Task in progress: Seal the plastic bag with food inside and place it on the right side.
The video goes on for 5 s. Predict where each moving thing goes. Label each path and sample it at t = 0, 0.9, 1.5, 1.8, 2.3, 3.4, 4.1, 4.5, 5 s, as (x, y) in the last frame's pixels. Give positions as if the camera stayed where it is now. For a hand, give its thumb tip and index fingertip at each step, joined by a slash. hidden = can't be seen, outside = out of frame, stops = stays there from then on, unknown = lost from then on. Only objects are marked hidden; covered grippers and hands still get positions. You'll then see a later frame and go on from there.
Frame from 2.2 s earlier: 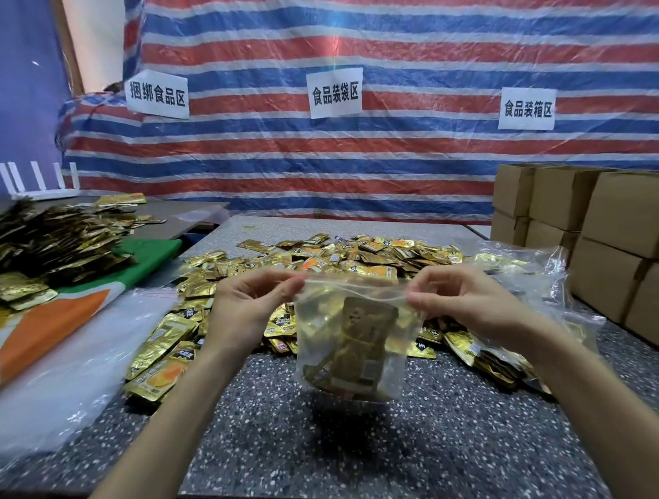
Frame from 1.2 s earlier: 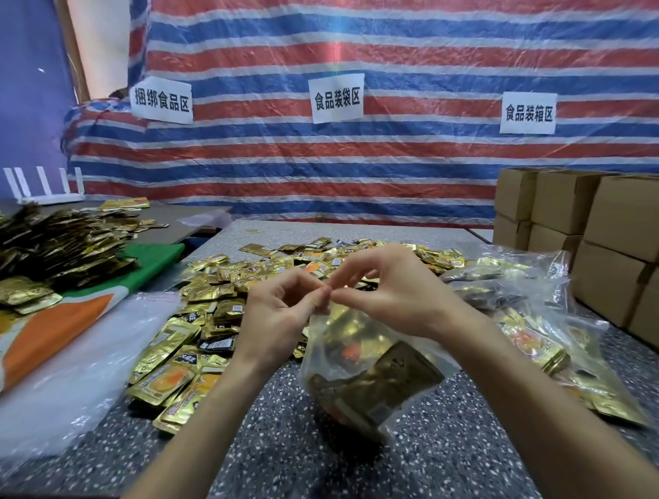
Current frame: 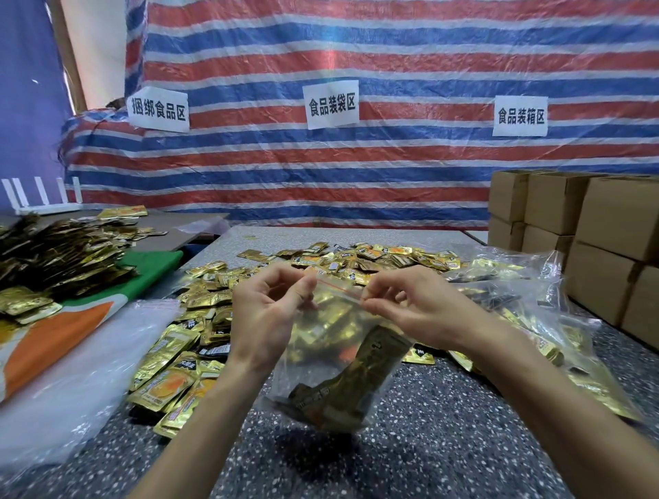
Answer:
clear zip bag of gold snack packets: (338, 355) (318, 356) (325, 353) (330, 350) (334, 383) (344, 363) (344, 369) (335, 373) (334, 378)
left hand: (313, 277)/(313, 286) (268, 282)/(273, 285) (274, 283)/(279, 286) (289, 288)/(291, 280) (383, 318)/(374, 319) (340, 322)/(338, 326) (359, 335)/(337, 324) (372, 319)/(368, 319) (373, 322)/(367, 321)
right hand: (361, 305)/(363, 311) (384, 313)/(384, 320) (390, 318)/(397, 327) (394, 316)/(395, 323) (375, 318)/(377, 321) (386, 296)/(387, 302) (380, 305)/(379, 312) (370, 312)/(369, 315) (370, 318)/(368, 321)

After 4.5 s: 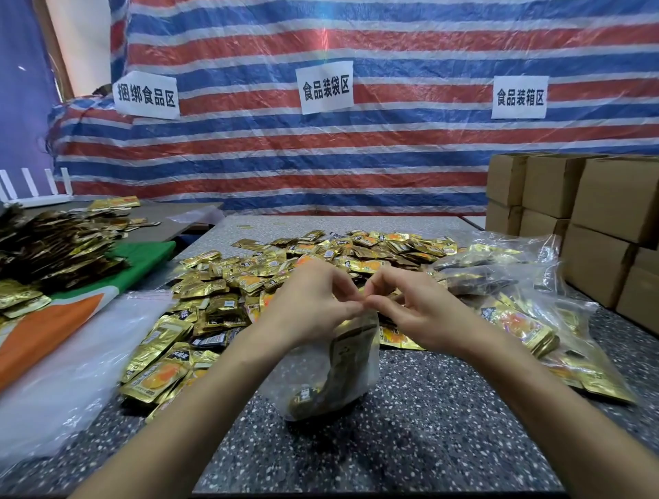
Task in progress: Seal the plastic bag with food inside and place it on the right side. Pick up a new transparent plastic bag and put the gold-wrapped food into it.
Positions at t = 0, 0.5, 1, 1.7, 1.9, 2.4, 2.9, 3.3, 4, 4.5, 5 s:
clear zip bag of gold snack packets: (327, 362) (327, 367) (328, 369) (326, 355) (325, 357) (332, 349) (335, 344) (338, 340) (343, 334) (431, 256) (487, 263)
left hand: (365, 306)/(361, 306) (366, 309)/(360, 309) (368, 309)/(364, 311) (345, 297)/(346, 302) (346, 302)/(346, 305) (326, 308)/(328, 309) (303, 310)/(307, 313) (288, 311)/(288, 313) (279, 296)/(278, 301) (370, 220)/(359, 220) (300, 306)/(302, 314)
right hand: (363, 299)/(361, 302) (363, 305)/(361, 308) (365, 306)/(364, 309) (360, 294)/(362, 299) (363, 294)/(363, 300) (373, 288)/(375, 298) (380, 285)/(381, 294) (392, 282)/(392, 290) (405, 277)/(405, 283) (478, 198)/(472, 192) (490, 259)/(502, 262)

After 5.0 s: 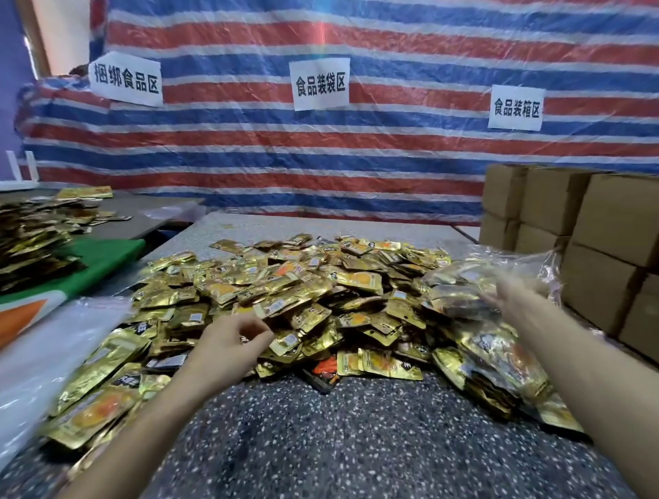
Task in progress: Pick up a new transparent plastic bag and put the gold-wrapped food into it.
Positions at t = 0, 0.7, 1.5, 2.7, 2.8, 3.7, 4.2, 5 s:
clear zip bag: hidden hidden hidden (285, 382) (288, 384) (297, 401) (294, 387) (288, 385)
left hand: (274, 331)/(276, 340) (253, 320)/(257, 309) (21, 416)/(15, 404) (276, 370)/(280, 395) (286, 369)/(284, 393) (267, 377)/(264, 396) (270, 375)/(269, 377) (260, 364)/(261, 372)
right hand: (491, 279)/(503, 282) (304, 325)/(302, 322) (310, 381)/(310, 385) (289, 414)/(291, 394) (277, 430)/(287, 397) (353, 381)/(350, 398) (341, 341)/(339, 347) (377, 299)/(386, 303)

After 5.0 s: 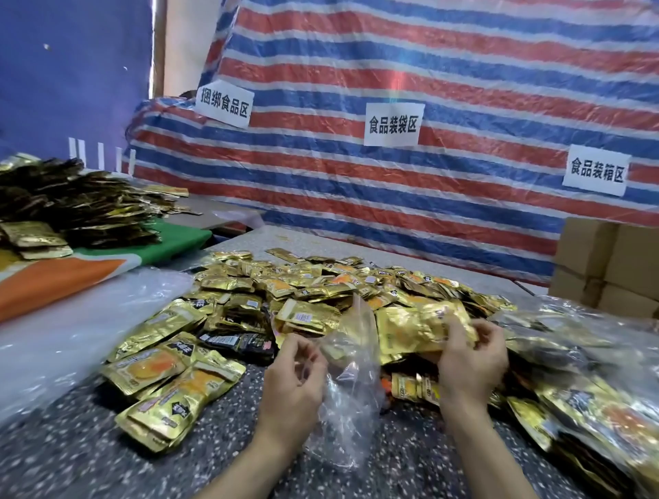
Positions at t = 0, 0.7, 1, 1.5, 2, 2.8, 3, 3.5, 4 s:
clear zip bag: (347, 386) (349, 414) (345, 407) (348, 437) (344, 434) (378, 371) (396, 393) (397, 388) (396, 384)
bundle of gold snack packets: (424, 328) (368, 362) (382, 369) (356, 353) (365, 355) (372, 413) (397, 441) stops
bundle of gold snack packets: (312, 317) (312, 317) (312, 317) (312, 317) (312, 317) (312, 317) (312, 317) (321, 318) (307, 235)
left hand: (320, 356)/(320, 364) (319, 367)/(323, 366) (326, 357)/(321, 365) (337, 347)/(338, 357) (318, 335)/(324, 355) (396, 268)/(398, 286) (348, 271)/(356, 292) (319, 322)/(323, 307) (297, 233)/(304, 228)
right hand: (455, 315)/(466, 321) (383, 332)/(384, 331) (389, 331)/(395, 329) (341, 366)/(358, 310) (381, 387)/(382, 364) (432, 327)/(413, 310) (419, 339)/(415, 323) (431, 316)/(416, 301) (428, 314)/(437, 280)

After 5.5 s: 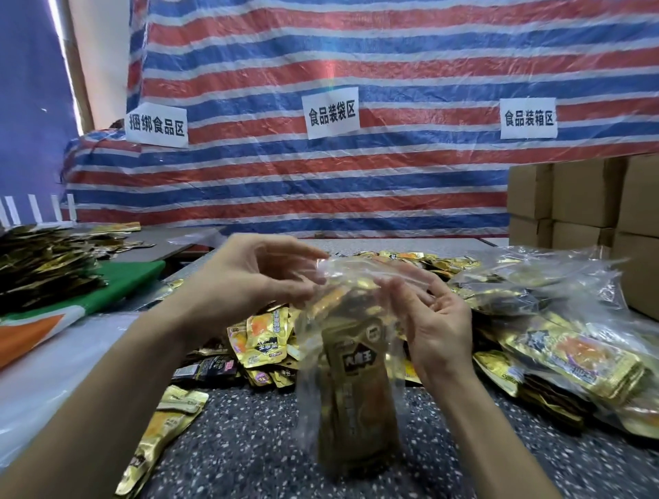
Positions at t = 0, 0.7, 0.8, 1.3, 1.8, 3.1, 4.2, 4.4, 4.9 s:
clear zip bag: (352, 365) (322, 359) (322, 359) (298, 377) (300, 389) (314, 394) (307, 393) (290, 397) (309, 360)
bundle of gold snack packets: (329, 417) (305, 416) (308, 416) (300, 428) (308, 440) (308, 451) (285, 456) (281, 455) (295, 407)
bundle of gold snack packets: (360, 391) (338, 395) (340, 396) (331, 406) (336, 418) (344, 428) (320, 421) (314, 420) (318, 377)
left hand: (311, 299)/(323, 255) (286, 273)/(287, 271) (284, 280)/(285, 279) (312, 308)/(311, 306) (315, 308)/(319, 309) (292, 300)/(298, 308) (264, 296)/(273, 303) (253, 290)/(263, 296) (283, 293)/(288, 284)
right hand: (390, 287)/(391, 270) (394, 285)/(384, 290) (394, 286)/(384, 293) (353, 298)/(360, 272) (318, 316)/(314, 317) (339, 322)/(338, 322) (372, 311)/(379, 322) (330, 357)/(337, 348) (336, 377)/(332, 369)

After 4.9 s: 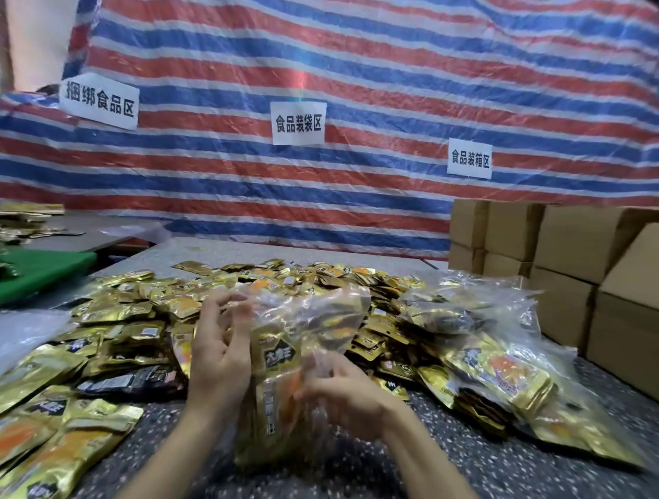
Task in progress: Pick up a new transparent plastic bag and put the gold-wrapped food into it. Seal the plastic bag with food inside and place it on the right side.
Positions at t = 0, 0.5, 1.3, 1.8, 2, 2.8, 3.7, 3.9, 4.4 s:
clear zip bag: (291, 376) (445, 256) (444, 304) stops
bundle of gold snack packets: (280, 391) (413, 267) (437, 301) stops
clear zip bag: hidden hidden hidden hidden hidden (254, 337) (307, 355) (296, 344) (294, 381)
left hand: (249, 301)/(254, 292) (330, 365)/(325, 310) (290, 341)/(292, 342) (81, 340)/(84, 332) outside (285, 332)/(287, 329) (258, 363)/(268, 358) (286, 375)/(262, 379) (238, 331)/(251, 349)
right hand: (293, 390)/(290, 382) (423, 269)/(413, 269) (290, 342)/(282, 352) (280, 357)/(281, 354) (279, 360)/(278, 356) (301, 336)/(278, 330) (358, 312)/(354, 318) (328, 323)/(339, 351) (311, 359)/(311, 374)

